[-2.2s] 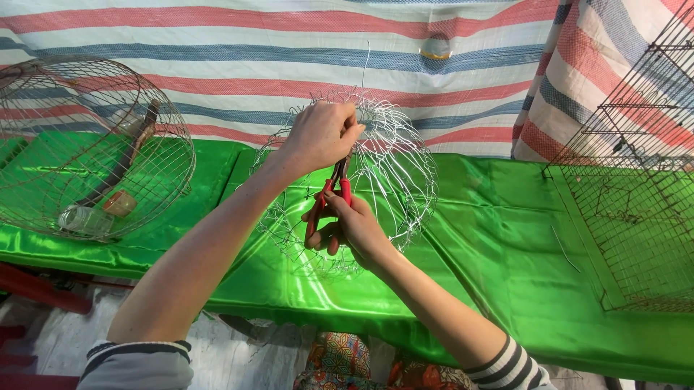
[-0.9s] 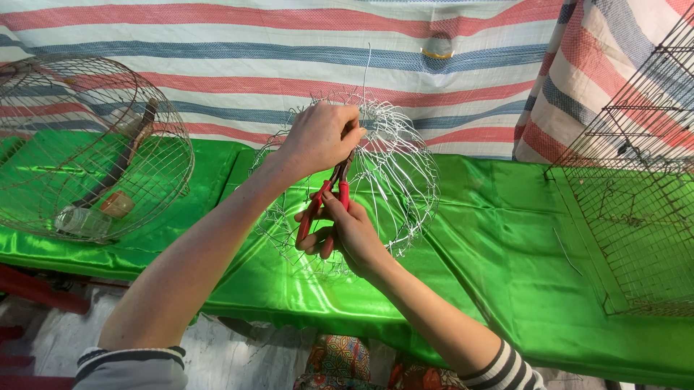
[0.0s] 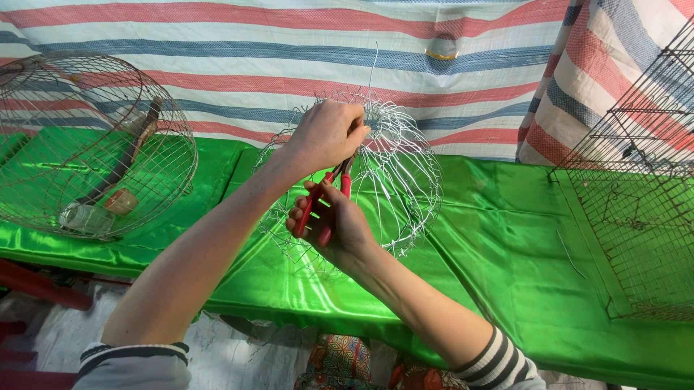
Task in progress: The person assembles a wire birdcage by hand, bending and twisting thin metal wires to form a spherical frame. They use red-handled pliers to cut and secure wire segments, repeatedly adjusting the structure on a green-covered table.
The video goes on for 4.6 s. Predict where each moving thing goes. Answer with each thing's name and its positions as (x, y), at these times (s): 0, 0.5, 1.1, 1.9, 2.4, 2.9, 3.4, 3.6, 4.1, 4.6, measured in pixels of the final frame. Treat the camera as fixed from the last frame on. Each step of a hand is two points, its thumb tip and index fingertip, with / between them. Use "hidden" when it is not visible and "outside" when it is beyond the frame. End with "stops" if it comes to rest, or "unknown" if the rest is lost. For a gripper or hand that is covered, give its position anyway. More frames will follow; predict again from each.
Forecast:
red-handled pliers: (333, 192) (331, 190) (333, 191) (327, 197) (311, 201) (299, 198) (301, 192) (305, 188) (312, 193) (311, 193)
unfinished silver wire cage frame: (354, 180) (351, 179) (353, 180) (350, 188) (343, 190) (333, 188) (334, 180) (336, 179) (339, 185) (343, 185)
left hand: (363, 130)/(355, 134) (363, 132)/(355, 137) (364, 135)/(356, 138) (349, 233)/(301, 198) (336, 246)/(286, 214) (311, 220)/(270, 213) (318, 218)/(276, 207) (347, 196)/(288, 165) (357, 114)/(347, 108) (343, 212)/(295, 161)
right hand: (323, 181)/(306, 187) (317, 183)/(301, 187) (319, 186)/(303, 190) (297, 190)/(287, 198) (289, 206)/(282, 208) (279, 210)/(274, 218) (295, 214)/(284, 221) (295, 191)/(281, 200) (301, 190)/(285, 200) (296, 195)/(282, 202)

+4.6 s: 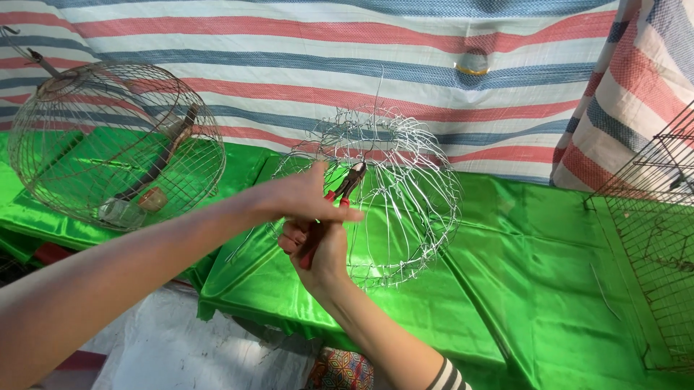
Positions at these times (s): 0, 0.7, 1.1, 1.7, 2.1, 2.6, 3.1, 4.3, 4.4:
red-handled pliers: (335, 202) (332, 204) (334, 204) (336, 204) (343, 211) (346, 219) (348, 226) (344, 215) (343, 221)
left hand: (364, 222)/(321, 169) (347, 211)/(315, 211) (347, 209)/(322, 202) (354, 210)/(325, 219) (359, 193)/(324, 219) (375, 205)/(340, 221) (374, 223)/(351, 211) (388, 146)/(381, 156) (384, 144)/(377, 153)
right hand: (320, 202)/(306, 208) (313, 206)/(293, 208) (319, 206)/(302, 209) (323, 191)/(308, 198) (337, 194)/(313, 215) (342, 208)/(324, 240) (340, 219)/(317, 245) (340, 201)/(312, 211) (336, 207)/(308, 216)

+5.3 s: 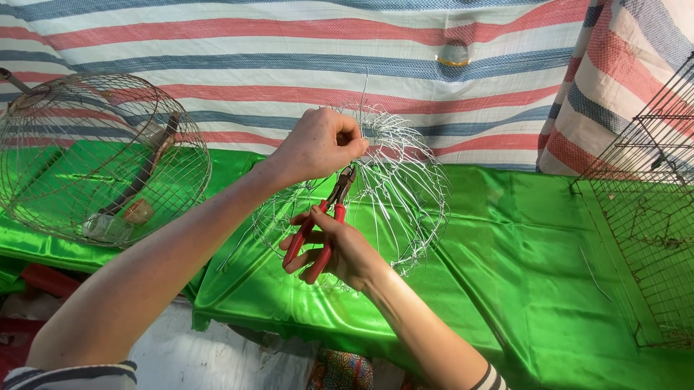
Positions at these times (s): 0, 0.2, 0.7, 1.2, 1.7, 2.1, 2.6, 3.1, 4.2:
left hand: (358, 145)/(357, 155) (360, 146)/(359, 155) (360, 146)/(359, 155) (361, 148)/(360, 157) (356, 142)/(354, 151) (330, 131)/(330, 145) stops
right hand: (312, 208)/(294, 223) (313, 205)/(295, 224) (309, 208)/(295, 227) (309, 208)/(293, 228) (328, 204)/(301, 226) (334, 206)/(306, 225) (330, 198)/(299, 225) stops

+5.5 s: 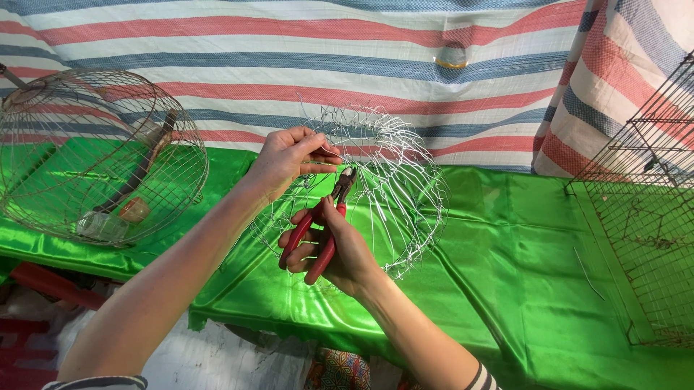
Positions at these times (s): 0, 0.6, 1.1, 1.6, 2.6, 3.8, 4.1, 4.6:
red-handled pliers: (327, 214) (327, 213) (328, 215) (333, 208) (315, 208) (308, 206) stops
left hand: (324, 135)/(326, 150) (323, 136)/(325, 151) (325, 138)/(326, 152) (328, 166)/(322, 155) (308, 252)/(286, 227) (295, 262)/(278, 255) (302, 258)/(281, 253) (302, 251)/(287, 238)
right hand: (326, 198)/(293, 220) (325, 197)/(291, 219) (323, 199)/(293, 219) (324, 194)/(304, 201) (305, 193)/(286, 203) (313, 171)/(297, 200) (315, 172)/(305, 203) (300, 179)/(286, 190)

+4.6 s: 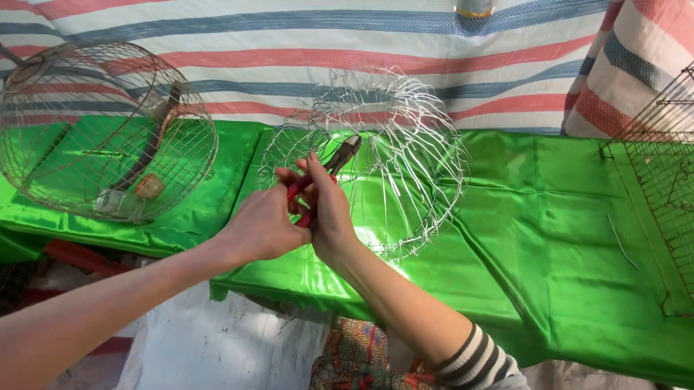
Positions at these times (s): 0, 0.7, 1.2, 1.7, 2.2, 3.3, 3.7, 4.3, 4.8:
red-handled pliers: (320, 180) (322, 175) (325, 181) (315, 177) (316, 180) (333, 185) (337, 189) (380, 175) (370, 195)
unfinished silver wire cage frame: (363, 165) (372, 164) (365, 160) (358, 160) (360, 161) (369, 166) (363, 164) (356, 163) (349, 162)
left hand: (315, 229)/(300, 216) (303, 234)/(303, 170) (356, 223)/(309, 202) (337, 213)/(294, 193) (332, 201)/(298, 194) (338, 104)/(351, 113) (326, 97)/(343, 114) (313, 129)/(327, 130) (315, 109)/(328, 116)
right hand: (309, 152)/(296, 164) (307, 167)/(293, 177) (318, 169)/(292, 185) (315, 167)/(290, 186) (321, 177)/(298, 191) (322, 173)/(295, 181) (333, 176)/(302, 188) (391, 166)/(349, 185) (365, 183)/(338, 207)

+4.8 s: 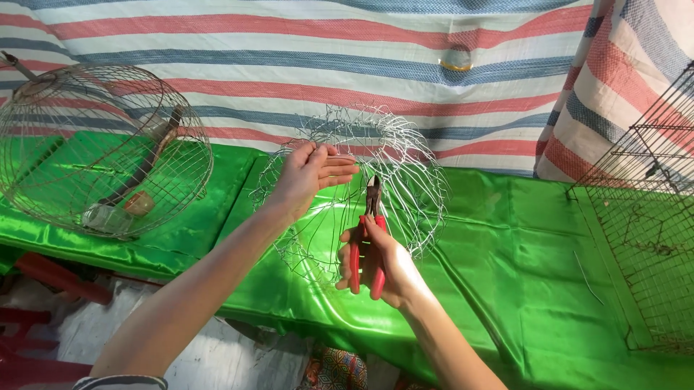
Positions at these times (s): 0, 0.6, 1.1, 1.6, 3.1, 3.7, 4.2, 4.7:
left hand: (323, 146)/(335, 152) (324, 148)/(336, 153) (327, 150)/(337, 156) (327, 154)/(339, 159) (325, 148)/(338, 153) (385, 162)/(384, 166) (325, 156)/(339, 160) (330, 152)/(343, 157)
right hand: (367, 216)/(340, 237) (375, 210)/(346, 243) (372, 213)/(343, 245) (375, 207)/(342, 239) (371, 203)/(347, 240) (376, 206)/(352, 242) (378, 209)/(350, 241) (370, 210)/(339, 235)

